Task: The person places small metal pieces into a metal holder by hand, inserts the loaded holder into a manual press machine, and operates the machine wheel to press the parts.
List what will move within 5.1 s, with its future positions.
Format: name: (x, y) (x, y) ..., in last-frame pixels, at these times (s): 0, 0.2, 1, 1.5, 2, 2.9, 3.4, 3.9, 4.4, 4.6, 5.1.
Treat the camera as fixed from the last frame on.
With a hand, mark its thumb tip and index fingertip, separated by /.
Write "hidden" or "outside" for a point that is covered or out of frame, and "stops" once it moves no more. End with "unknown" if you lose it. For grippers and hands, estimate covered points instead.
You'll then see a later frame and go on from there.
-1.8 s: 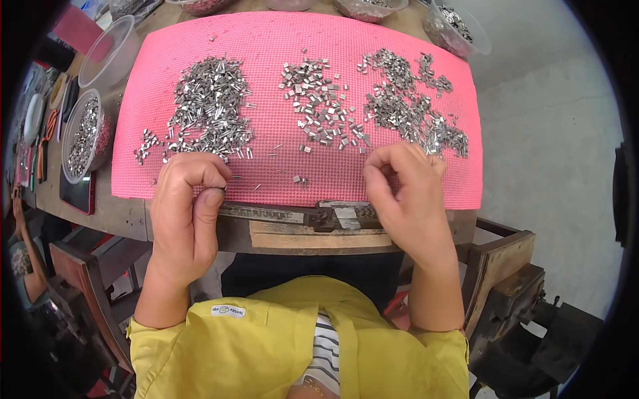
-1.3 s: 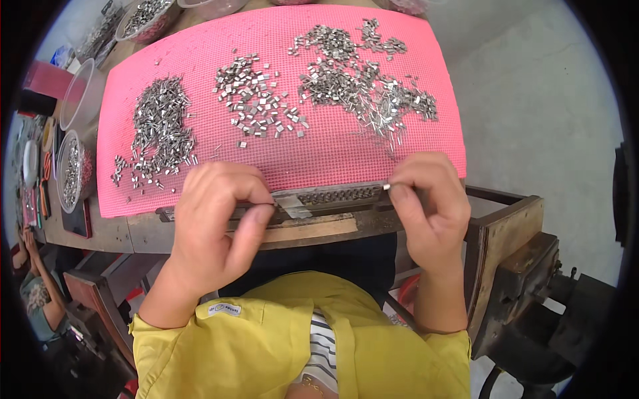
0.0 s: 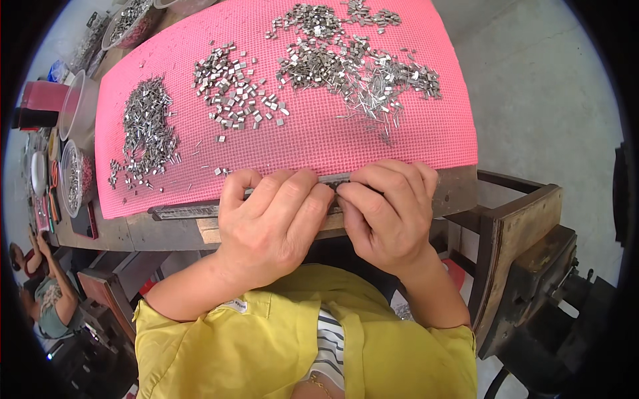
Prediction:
hinged metal holder: (332, 192) (332, 192) (312, 206) (316, 204) (313, 200) (290, 200) stops
left hand: (311, 202)/(321, 189) (311, 204)/(319, 186) (246, 230)/(238, 211) (248, 231)/(241, 210) (250, 222)/(243, 194) (249, 159)/(246, 144) (236, 151)/(237, 140) (232, 160)/(234, 145) (241, 155)/(245, 139) (241, 158)/(247, 139) (244, 155)/(248, 146)
right hand: (348, 198)/(346, 186) (349, 200)/(347, 186) (384, 208)/(397, 178) (383, 207)/(397, 175) (393, 207)/(404, 169) (328, 150)/(318, 136) (308, 130)/(303, 123) (299, 127)/(290, 118) (288, 131)/(291, 122) (291, 133)/(288, 124) (286, 135)/(282, 124)

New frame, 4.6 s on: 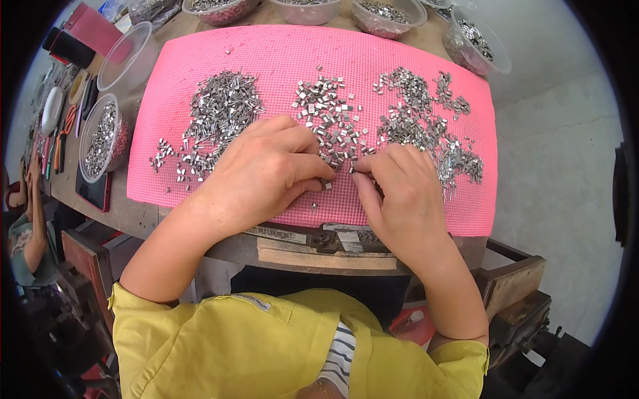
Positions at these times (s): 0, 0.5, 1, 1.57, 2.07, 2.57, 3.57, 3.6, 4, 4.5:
left hand: (310, 188)/(324, 174) (314, 186)/(324, 181) (311, 231)/(318, 224) (348, 242)/(359, 233) (340, 242)/(356, 230) (332, 239)/(357, 219) (318, 250)/(350, 225) (317, 250)/(348, 225) (317, 246)/(349, 221) (287, 239)/(314, 221)
right hand: (362, 179)/(366, 173) (357, 180)/(360, 171) (385, 231)/(385, 221) (373, 250)/(380, 231) (384, 248)/(386, 238) (367, 241)/(374, 230) (359, 242)/(359, 228) (359, 243)/(360, 228) (367, 241)/(365, 232) (411, 254)/(419, 225)

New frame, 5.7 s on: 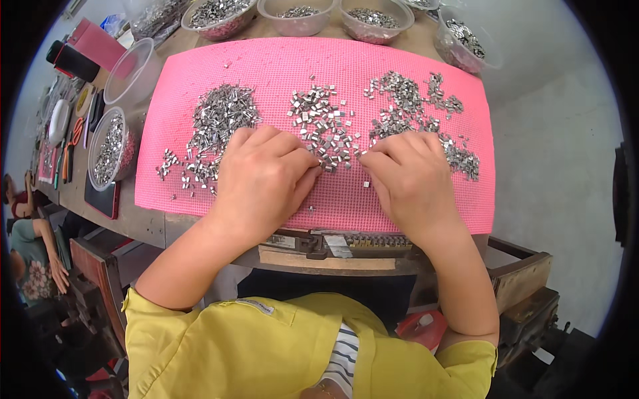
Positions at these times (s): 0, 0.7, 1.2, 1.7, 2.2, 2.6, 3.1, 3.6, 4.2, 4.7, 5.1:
small square metal piece: (366, 184) (366, 184) (367, 183) (365, 185) (361, 185) (396, 200) hidden hidden hidden hidden hidden
left hand: (309, 173)/(308, 164) (287, 192)/(294, 176) (291, 187)/(293, 180) (291, 192)/(297, 181) (305, 205)/(309, 195) (302, 207)/(310, 201) (344, 243)/(358, 238) (347, 242)/(363, 235) (346, 245)/(364, 224) (345, 244)/(362, 226) (343, 251)/(358, 240)
right hand: (373, 168)/(367, 158) (382, 190)/(385, 182) (378, 193)/(381, 181) (372, 191)/(373, 181) (370, 190)/(369, 181) (401, 205)/(402, 197) (383, 249)/(387, 236) (383, 252)/(390, 234) (370, 250)/(377, 239) (391, 245)/(392, 236) (391, 249)/(390, 234)

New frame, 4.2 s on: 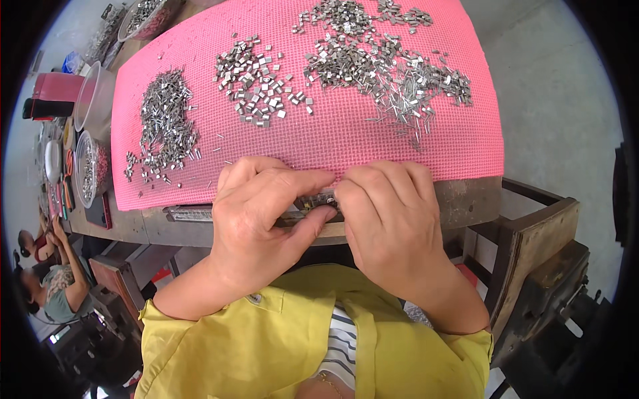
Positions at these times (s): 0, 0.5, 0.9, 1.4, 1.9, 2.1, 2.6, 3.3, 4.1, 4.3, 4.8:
left hand: (316, 211)/(324, 183) (314, 209)/(321, 185) (311, 218)/(322, 203) (277, 178)/(271, 155) (272, 133)/(267, 125) (272, 137)/(272, 129) (273, 158)/(274, 144) (267, 162)/(264, 150) (337, 207)/(349, 193) (328, 206)/(342, 186) (301, 233)/(304, 180)
right hand: (341, 214)/(347, 198) (365, 205)/(361, 193) (373, 209)/(363, 190) (366, 207)/(358, 192) (340, 116)/(330, 104) (338, 111)/(330, 98) (310, 131)/(311, 125) (337, 126)/(327, 115) (377, 214)/(377, 185) (379, 212)/(377, 187) (355, 237)/(354, 225)

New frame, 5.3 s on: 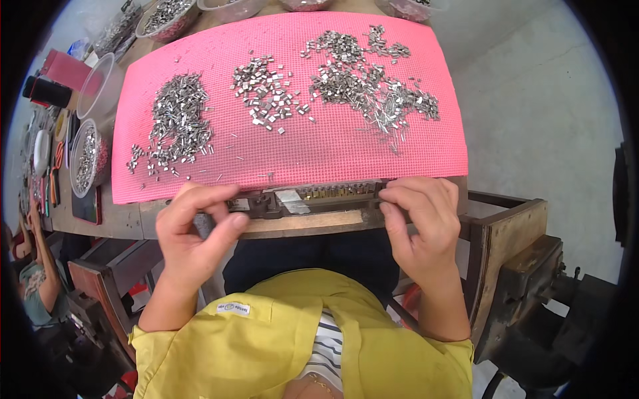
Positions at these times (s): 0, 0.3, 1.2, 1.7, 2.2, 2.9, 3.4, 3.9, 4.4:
hinged metal holder: (312, 199) (309, 199) (307, 199) (348, 195) (347, 199) (318, 201) stops
left hand: (241, 220)/(232, 189) (212, 216)/(204, 194) (183, 217)/(174, 194) (348, 244)/(376, 242) (318, 207)/(335, 161) (261, 172)/(270, 148) (265, 177)/(265, 170) (260, 170)/(264, 164) (273, 196)/(275, 190)
right hand: (385, 205)/(385, 195) (367, 202)/(360, 187) (368, 193)/(366, 182) (396, 207)/(412, 173) (377, 235)/(387, 195) (409, 148)/(410, 134) (413, 139)/(417, 137) (416, 174)/(417, 167) (376, 206)/(375, 199)

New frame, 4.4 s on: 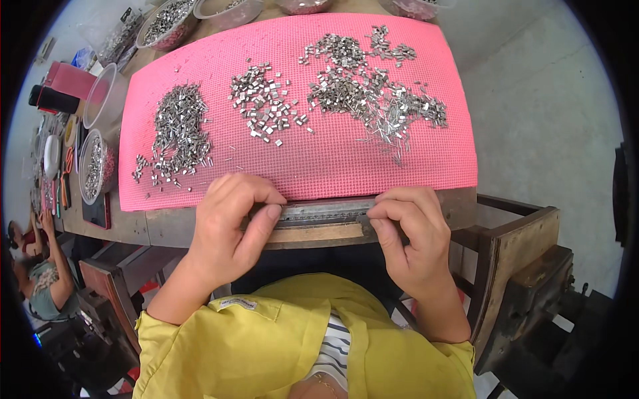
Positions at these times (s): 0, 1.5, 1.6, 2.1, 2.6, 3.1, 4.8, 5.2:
hinged metal holder: (321, 213) (322, 212) (322, 211) (314, 215) (318, 220) (318, 220) (318, 220) (342, 219)
left hand: (272, 209)/(274, 202) (279, 220)/(284, 216) (280, 222)/(286, 216) (283, 232)/(282, 191) (288, 180)/(295, 148) (305, 170)/(326, 156) (290, 174)/(294, 167) (314, 218)/(319, 211)
right hand: (377, 219)/(376, 213) (373, 220)/(369, 210) (372, 219)/(369, 209) (376, 234)/(377, 191) (387, 188)/(386, 152) (376, 189)/(356, 167) (367, 224)/(367, 218) (364, 224)/(366, 217)

